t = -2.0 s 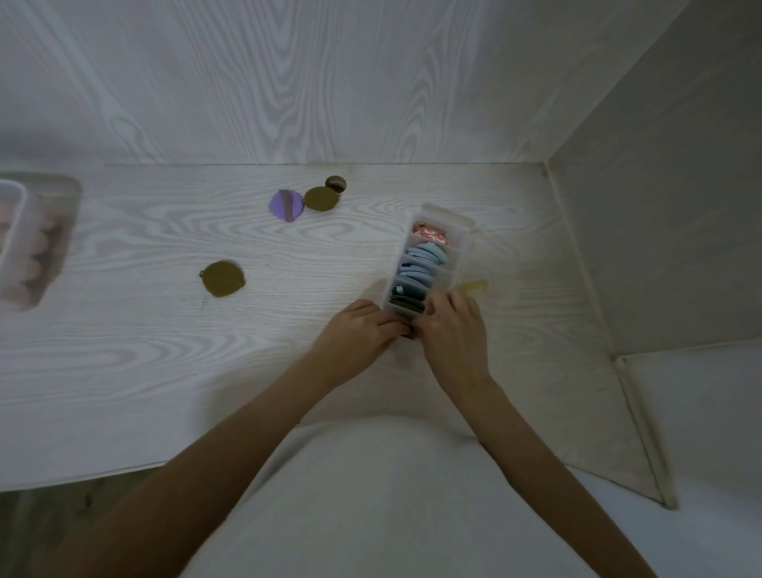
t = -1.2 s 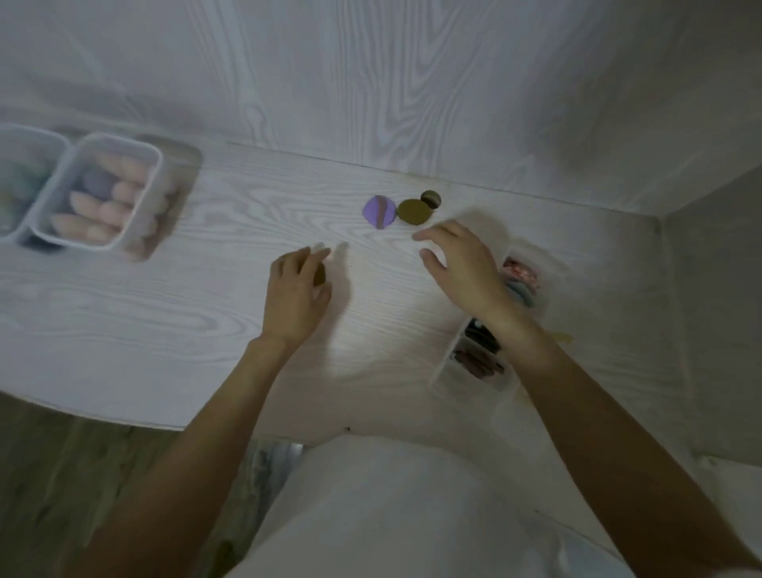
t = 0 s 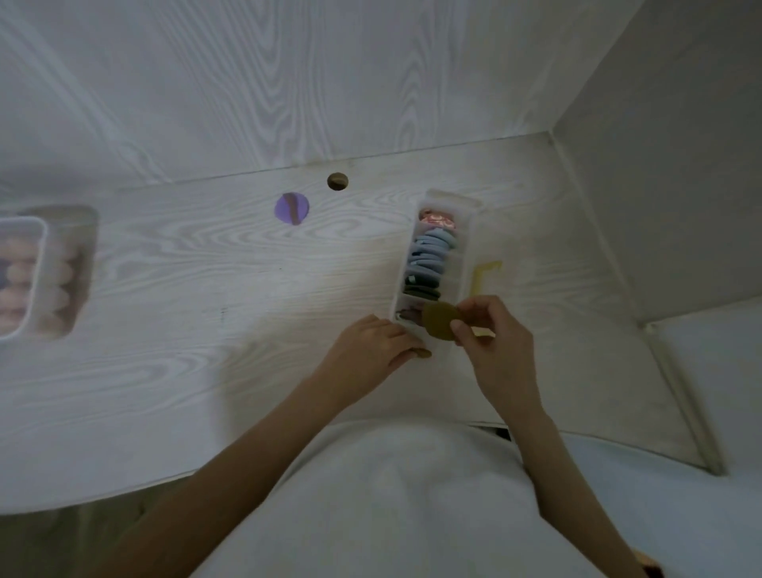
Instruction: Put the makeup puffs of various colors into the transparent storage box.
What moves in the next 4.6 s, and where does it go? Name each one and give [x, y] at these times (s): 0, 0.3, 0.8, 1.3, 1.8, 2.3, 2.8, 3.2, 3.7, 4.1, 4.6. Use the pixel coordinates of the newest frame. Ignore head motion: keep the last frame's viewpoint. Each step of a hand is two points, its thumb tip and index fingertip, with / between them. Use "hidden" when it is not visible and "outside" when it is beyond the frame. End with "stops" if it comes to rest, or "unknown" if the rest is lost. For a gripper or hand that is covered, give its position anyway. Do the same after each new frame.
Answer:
olive makeup puff: [442, 319] [420, 337] stops
purple makeup puff: [292, 209] [292, 209] [292, 209] [291, 209] [318, 224] [398, 318] [405, 327] [432, 340] stops
left hand: [420, 352]/[419, 352] [403, 358]/[415, 352] [392, 346]/[389, 334] [366, 318]/[375, 311] [367, 319]/[375, 311] [390, 340]/[395, 329] [389, 340]/[398, 328] [420, 341]/[419, 319] [418, 321]/[416, 307] [412, 320]/[411, 313] [429, 316]/[429, 311]
right hand: [452, 320]/[458, 309] [432, 345]/[430, 340] [412, 341]/[416, 338] [299, 217]/[285, 197] [335, 222]/[325, 203] [415, 318]/[408, 314] [415, 327]/[420, 333] [457, 328]/[457, 323] [486, 353]/[494, 327] [452, 315]/[454, 311] [448, 314]/[453, 308]

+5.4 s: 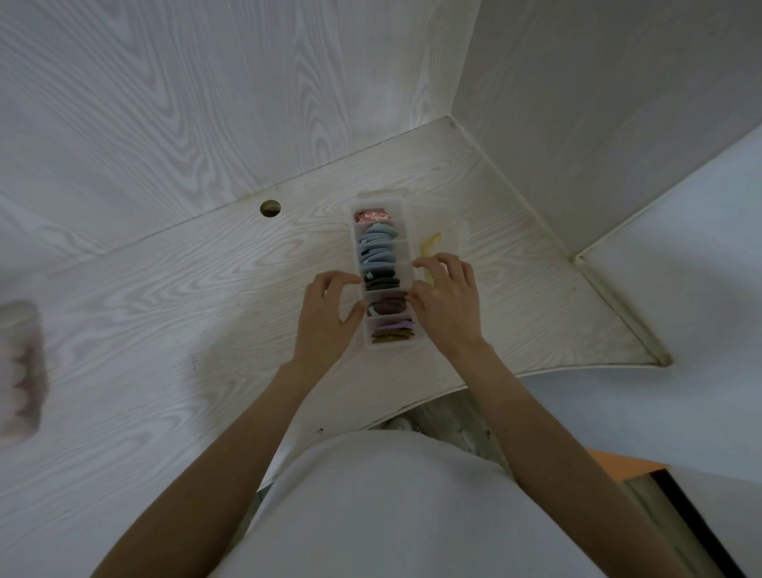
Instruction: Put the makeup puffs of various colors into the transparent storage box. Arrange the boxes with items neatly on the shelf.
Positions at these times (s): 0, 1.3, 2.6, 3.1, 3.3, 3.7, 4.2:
clear storage box with yellow handle: [383, 272] [425, 274] [409, 260] [430, 230] [455, 182] [472, 144] [477, 135]
left hand: [362, 299]/[357, 280] [401, 301]/[399, 271] [375, 284]/[370, 237] [389, 246]/[380, 218] [449, 209]/[432, 180] [478, 161]/[454, 143] [441, 168]/[444, 158]
right hand: [415, 296]/[418, 298] [449, 335]/[452, 305] [448, 312]/[432, 256] [462, 287]/[473, 244] [459, 232]/[486, 194] [474, 203]/[501, 158] [486, 175]/[491, 160]

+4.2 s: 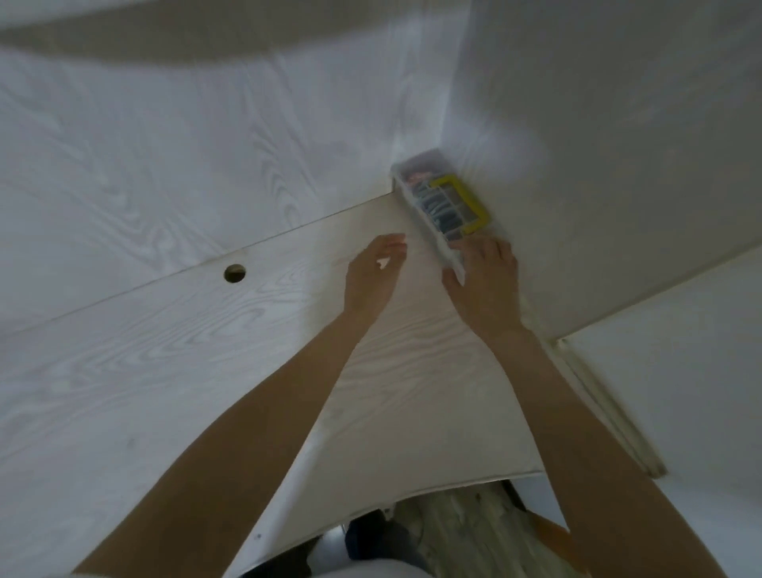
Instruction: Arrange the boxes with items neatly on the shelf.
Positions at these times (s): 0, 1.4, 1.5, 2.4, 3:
box of green and blue sponges: hidden outside outside [310, 326] [312, 251]
box of pink sponges: hidden outside outside [389, 314] [385, 229]
left hand: [400, 250]/[404, 239] outside outside [329, 380]/[269, 355] [341, 284]/[322, 253]
right hand: [446, 264]/[455, 244] outside [9, 484]/[27, 439] [426, 332]/[435, 304] [391, 281]/[390, 254]

